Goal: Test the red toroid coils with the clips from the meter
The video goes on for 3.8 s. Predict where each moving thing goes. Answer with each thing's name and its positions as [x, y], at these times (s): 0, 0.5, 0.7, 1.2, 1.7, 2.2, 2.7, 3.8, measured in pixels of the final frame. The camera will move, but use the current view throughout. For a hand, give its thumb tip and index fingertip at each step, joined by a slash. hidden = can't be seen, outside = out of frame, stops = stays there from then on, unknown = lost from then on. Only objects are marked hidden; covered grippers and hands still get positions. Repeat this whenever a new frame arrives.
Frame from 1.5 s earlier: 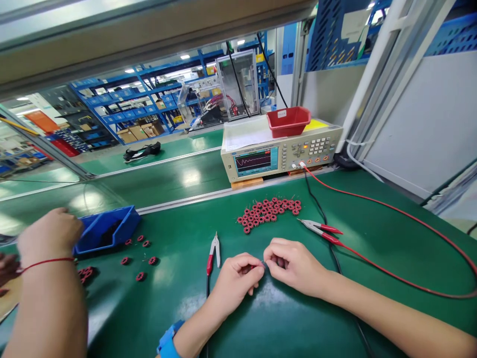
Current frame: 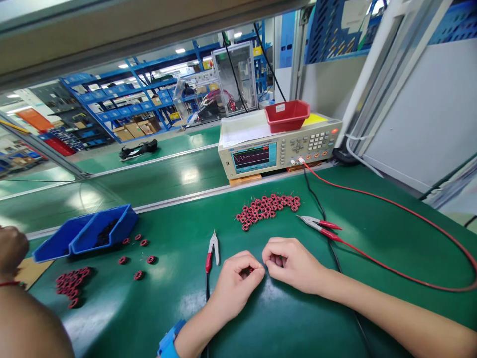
red toroid coil: hidden hidden hidden [249, 274] [246, 268] [247, 270] [246, 268] [257, 267]
left hand: [265, 269]/[265, 279] [264, 267]/[262, 278] [265, 268]/[263, 278] [268, 273]/[269, 284] [267, 268]/[262, 277] [269, 272]/[264, 280] [268, 266]/[264, 274] [267, 278]/[260, 242]
right hand: [273, 265]/[269, 270] [277, 256]/[275, 260] [272, 261]/[268, 266] [273, 269]/[272, 272] [276, 262]/[275, 266] [271, 269]/[269, 273] [276, 259]/[275, 264] [266, 260]/[266, 266]

